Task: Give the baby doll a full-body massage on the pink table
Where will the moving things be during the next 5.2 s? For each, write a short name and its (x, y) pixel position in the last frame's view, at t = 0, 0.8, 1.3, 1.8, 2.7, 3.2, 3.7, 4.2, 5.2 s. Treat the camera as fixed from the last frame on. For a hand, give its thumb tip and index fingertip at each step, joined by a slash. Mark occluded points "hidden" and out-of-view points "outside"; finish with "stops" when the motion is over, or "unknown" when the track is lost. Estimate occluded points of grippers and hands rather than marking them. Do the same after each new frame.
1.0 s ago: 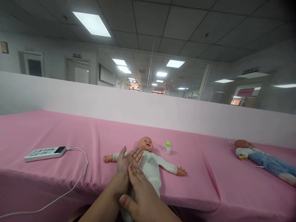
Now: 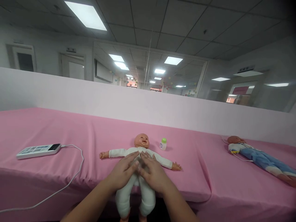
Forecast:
left hand: (136, 160)/(138, 152) (131, 173)/(134, 163) (149, 177)/(153, 162) (138, 154)/(138, 147) (137, 155)/(138, 149) (145, 160)/(146, 150) (141, 155)/(143, 148) (139, 150)/(141, 148) (144, 158)/(146, 153)
right hand: (136, 170)/(138, 154) (141, 160)/(143, 149) (150, 157)/(148, 150) (148, 160)/(145, 155) (144, 156)/(146, 149) (146, 157)/(146, 149) (145, 174)/(143, 162) (136, 166)/(136, 152) (148, 156)/(151, 150)

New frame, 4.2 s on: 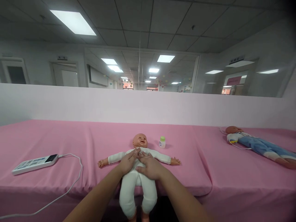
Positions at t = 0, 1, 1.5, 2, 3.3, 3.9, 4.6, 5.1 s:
left hand: (138, 152)/(141, 150) (143, 159)/(145, 154) (135, 156)/(136, 151) (134, 156)/(136, 151) (155, 160)/(153, 154) (154, 161)/(154, 153) stops
right hand: (136, 169)/(135, 154) (147, 157)/(151, 151) (141, 176)/(136, 166) (135, 169)/(135, 155) (171, 157)/(173, 158) unknown

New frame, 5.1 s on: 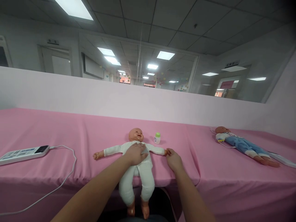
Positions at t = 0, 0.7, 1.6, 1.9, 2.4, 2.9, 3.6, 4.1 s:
left hand: (147, 154)/(147, 148) (147, 154)/(147, 148) (142, 150)/(144, 147) (113, 150)/(117, 144) (104, 152)/(102, 151) (127, 144)/(128, 139) (120, 140)/(120, 142) (115, 139)/(115, 140)
right hand: (168, 154)/(166, 150) (169, 157)/(166, 150) (166, 152)/(167, 149) (164, 153)/(165, 150) (162, 157)/(163, 150) (149, 144)/(146, 139) (156, 143)/(157, 139) (161, 144)/(163, 141)

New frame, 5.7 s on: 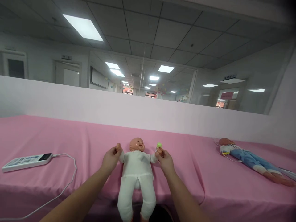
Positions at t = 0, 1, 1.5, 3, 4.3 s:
left hand: (122, 149)/(121, 154) (113, 150)/(113, 153) (121, 151)/(121, 152) (123, 153)/(124, 152) (115, 154)/(113, 156)

